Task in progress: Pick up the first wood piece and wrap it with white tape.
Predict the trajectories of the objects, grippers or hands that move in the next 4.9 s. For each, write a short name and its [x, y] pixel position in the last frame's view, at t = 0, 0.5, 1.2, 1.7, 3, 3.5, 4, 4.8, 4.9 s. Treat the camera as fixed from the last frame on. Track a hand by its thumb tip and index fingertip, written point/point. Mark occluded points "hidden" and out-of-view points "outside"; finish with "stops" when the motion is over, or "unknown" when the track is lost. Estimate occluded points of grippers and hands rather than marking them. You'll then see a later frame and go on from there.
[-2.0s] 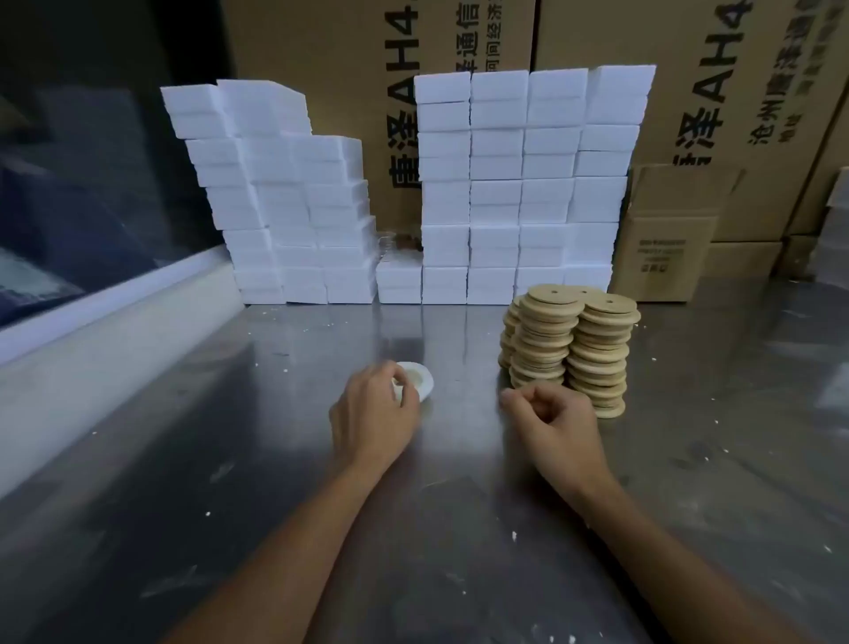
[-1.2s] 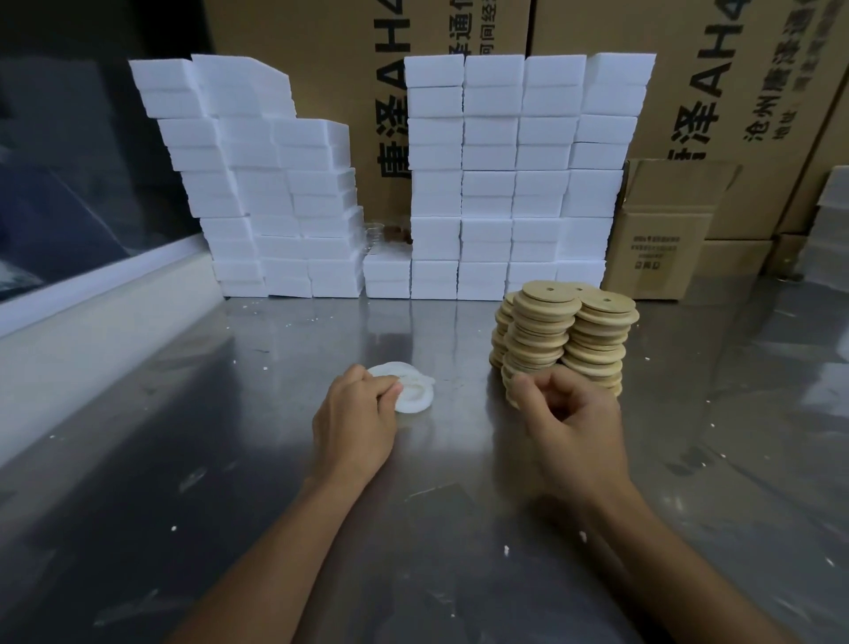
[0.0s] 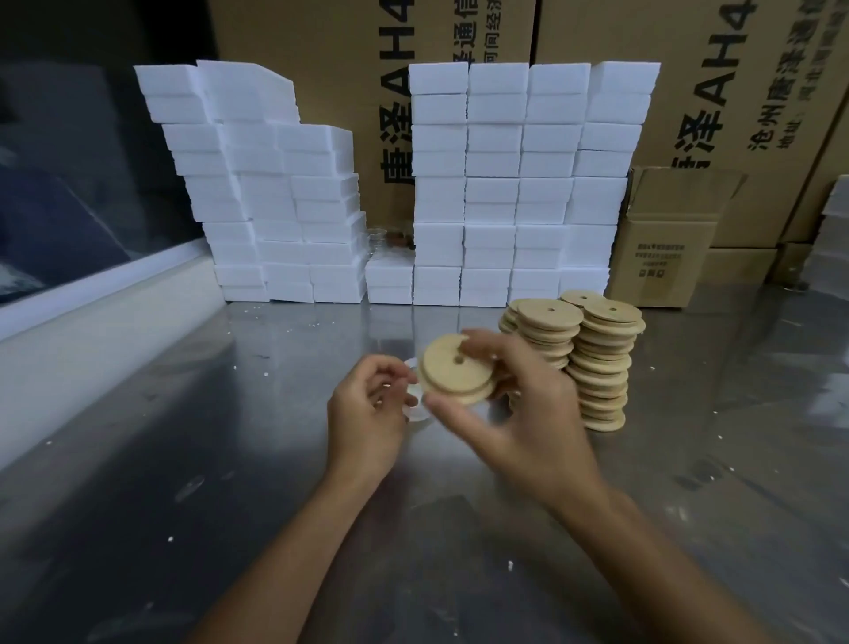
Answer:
round wooden lid with center hole: [458, 365] [469, 402] [457, 411] [465, 419] [453, 427] [453, 426] [449, 424] [453, 417] [455, 416]
translucent white silicone ring: [413, 381] [399, 359] [450, 412] [463, 419] [453, 426] [453, 423] [449, 423] [453, 417] [455, 416]
left hand: [398, 386]/[408, 379] [382, 349]/[396, 344] [440, 389]/[434, 393] [454, 393]/[450, 395] [449, 402]/[447, 400] [451, 397]/[452, 394] [448, 393]/[445, 393] [435, 394]/[436, 390] [436, 393]/[436, 392]
right hand: [429, 396]/[462, 342] [444, 433]/[471, 361] [452, 455]/[451, 379] [474, 395]/[468, 386] [480, 405]/[476, 413] [481, 415]/[479, 422] [479, 417]/[478, 425] [483, 413]/[479, 420] [488, 414]/[483, 419]

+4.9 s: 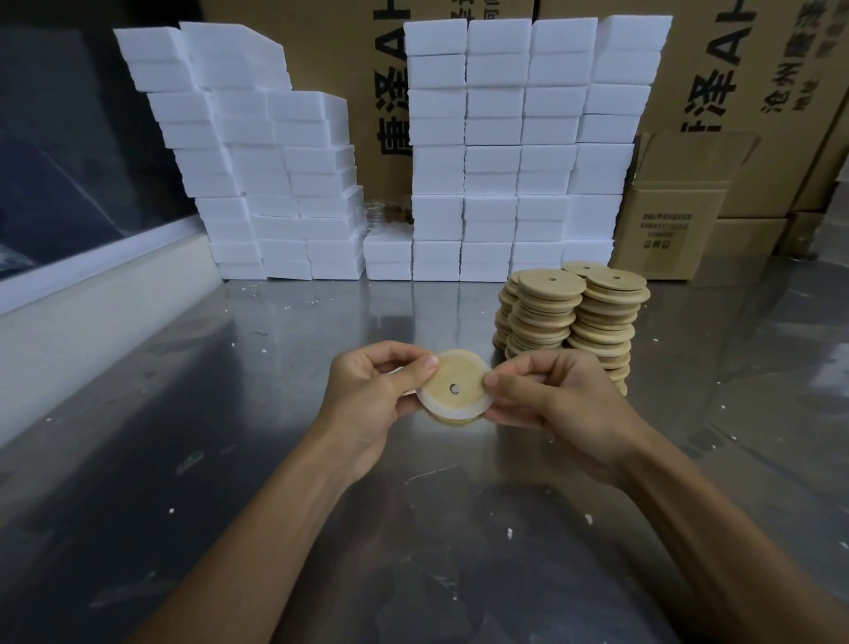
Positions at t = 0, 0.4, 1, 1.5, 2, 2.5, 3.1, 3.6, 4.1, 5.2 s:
round wooden lid with center hole: [454, 388] [455, 402] [449, 381] [446, 366] [457, 368] [445, 387] [447, 380] [458, 387] [450, 398] [453, 394]
translucent white silicone ring: [454, 388] [455, 402] [449, 384] [446, 370] [457, 369] [445, 387] [447, 381] [458, 387] stops
left hand: [434, 365]/[435, 363] [441, 379]/[438, 384] [436, 358]/[432, 362] [428, 346]/[427, 349] [430, 355]/[425, 362] [439, 358]/[440, 358] [438, 351]/[437, 351] [453, 369]/[448, 363] [458, 373]/[460, 368] [461, 363]/[460, 361]
right hand: [487, 384]/[482, 389] [484, 401]/[484, 399] [478, 376]/[480, 389] [482, 375]/[479, 381] [483, 382]/[486, 391] [477, 381]/[477, 392] [482, 383]/[482, 390] [489, 383]/[488, 390] [484, 392]/[482, 394] [478, 374]/[476, 380]

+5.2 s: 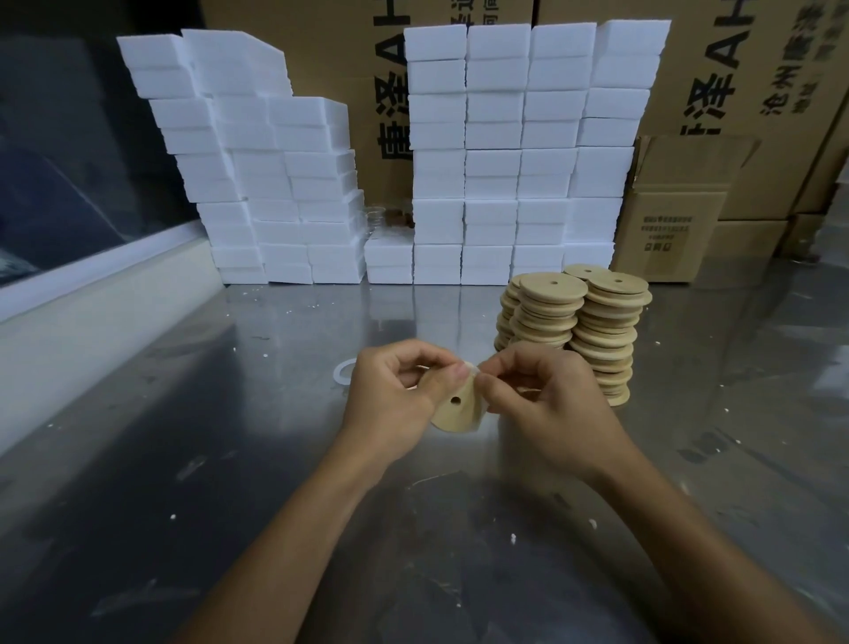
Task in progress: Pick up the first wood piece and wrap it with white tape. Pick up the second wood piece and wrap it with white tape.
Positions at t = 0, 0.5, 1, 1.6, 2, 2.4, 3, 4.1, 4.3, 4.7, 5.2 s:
round wooden lid with center hole: [455, 398] [455, 395] [465, 380] [462, 380] [462, 388] [460, 380] [355, 321] [292, 337] stops
translucent white silicone ring: [458, 396] [456, 394] [465, 380] [462, 381] [462, 389] [460, 383] [355, 323] [291, 340] stops
left hand: [463, 367]/[462, 365] [454, 362]/[452, 361] [442, 361]/[440, 361] [445, 367]/[433, 359] [456, 382]/[441, 367] [445, 410]/[451, 362] [373, 341]/[347, 310] [396, 392]/[391, 382] [405, 397]/[409, 375] [405, 392]/[419, 385] [389, 379]/[394, 390]
right hand: [480, 378]/[478, 384] [488, 386]/[484, 392] [496, 360]/[488, 368] [483, 372]/[484, 355] [448, 420]/[471, 351] [453, 411]/[469, 350] [464, 395]/[469, 370] [465, 416]/[465, 418] [466, 412]/[464, 414] [542, 297]/[554, 270] [527, 282]/[554, 273]

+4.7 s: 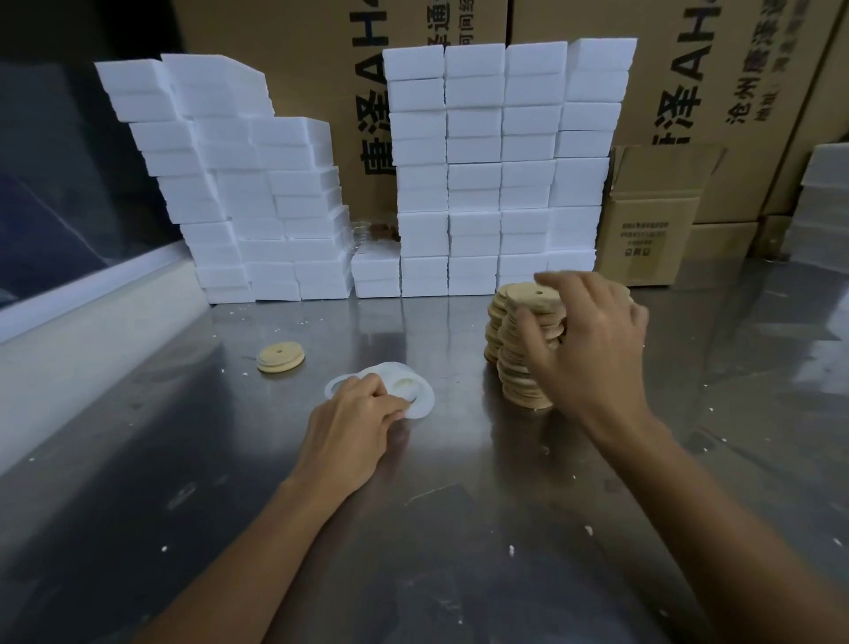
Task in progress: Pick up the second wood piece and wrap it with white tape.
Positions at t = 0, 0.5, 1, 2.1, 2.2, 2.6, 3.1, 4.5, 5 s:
round wooden lid with center hole: [533, 295] [530, 292] [502, 324] [434, 413] [437, 413] [439, 410] [441, 405] [445, 409] [448, 408]
translucent white silicone ring: [407, 393] [407, 393] [406, 391] [439, 405] [440, 406] [443, 402] [443, 399] [446, 406] [449, 405]
left hand: [397, 407]/[411, 399] [382, 395]/[387, 406] [402, 401]/[411, 395] [422, 388]/[419, 395] [426, 387]/[421, 393] [423, 387]/[429, 375] [422, 374]/[425, 381] [425, 387]/[437, 375] [429, 384]/[440, 375]
right hand: [527, 308]/[538, 281] [512, 293]/[538, 283] [490, 320]/[489, 326] [455, 383]/[439, 381] [456, 386]/[444, 383] [454, 382]/[451, 382] [455, 379]/[455, 379] [473, 391]/[471, 394] [471, 394]/[472, 398]

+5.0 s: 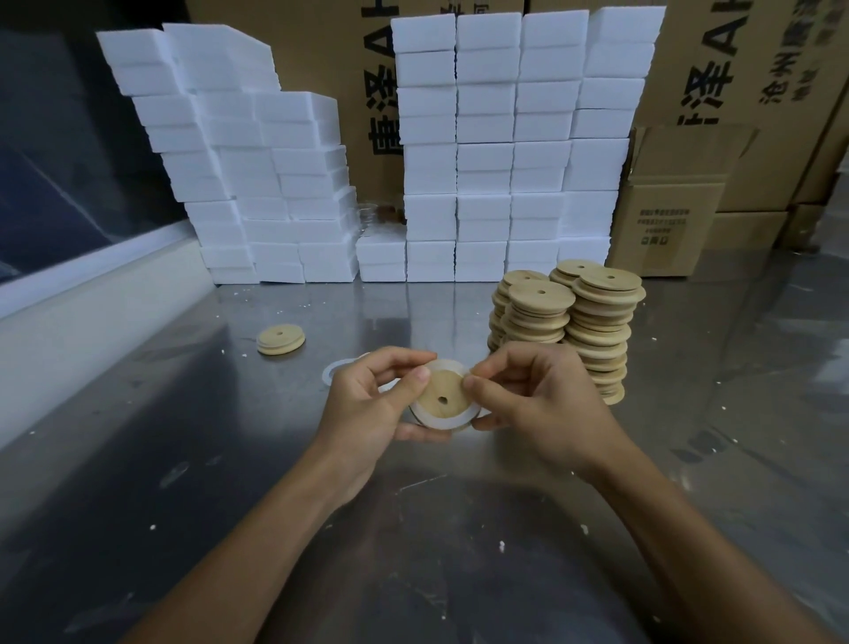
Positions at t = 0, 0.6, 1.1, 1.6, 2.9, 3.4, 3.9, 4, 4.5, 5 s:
round wooden lid with center hole: [443, 397] [442, 396] [441, 399] [445, 402] [436, 401] [434, 408] [426, 386] [425, 384] [435, 395] [426, 390]
translucent white silicone ring: [444, 394] [442, 395] [440, 399] [445, 402] [436, 402] [434, 411] [426, 386] [425, 384] [435, 394] [426, 390]
left hand: [424, 372]/[436, 363] [420, 366]/[424, 371] [421, 375]/[423, 377] [426, 383]/[428, 380] [428, 370]/[429, 371] [427, 379]/[428, 378] [409, 365]/[413, 361] [407, 362]/[408, 358] [425, 374]/[424, 371] [415, 367]/[415, 360]

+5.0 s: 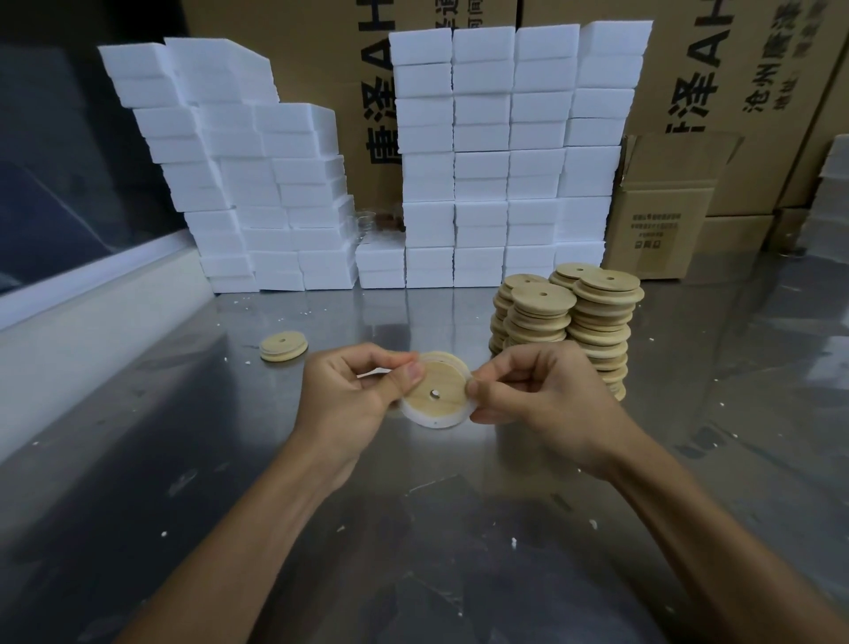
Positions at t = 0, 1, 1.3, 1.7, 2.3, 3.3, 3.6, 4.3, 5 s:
left hand: [425, 368]/[425, 362] [436, 378]/[438, 368] [432, 378]/[435, 372] [427, 362]/[424, 364] [440, 378]/[438, 368] [432, 370]/[426, 358] [427, 368]/[421, 357] [444, 387]/[439, 365] [421, 366]/[415, 356]
right hand: [470, 389]/[471, 393] [475, 379]/[471, 387] [473, 386]/[472, 390] [472, 377]/[474, 387] [476, 392]/[478, 398] [474, 377]/[471, 385] [466, 386]/[465, 395] [467, 376]/[465, 382] [460, 376]/[465, 371]

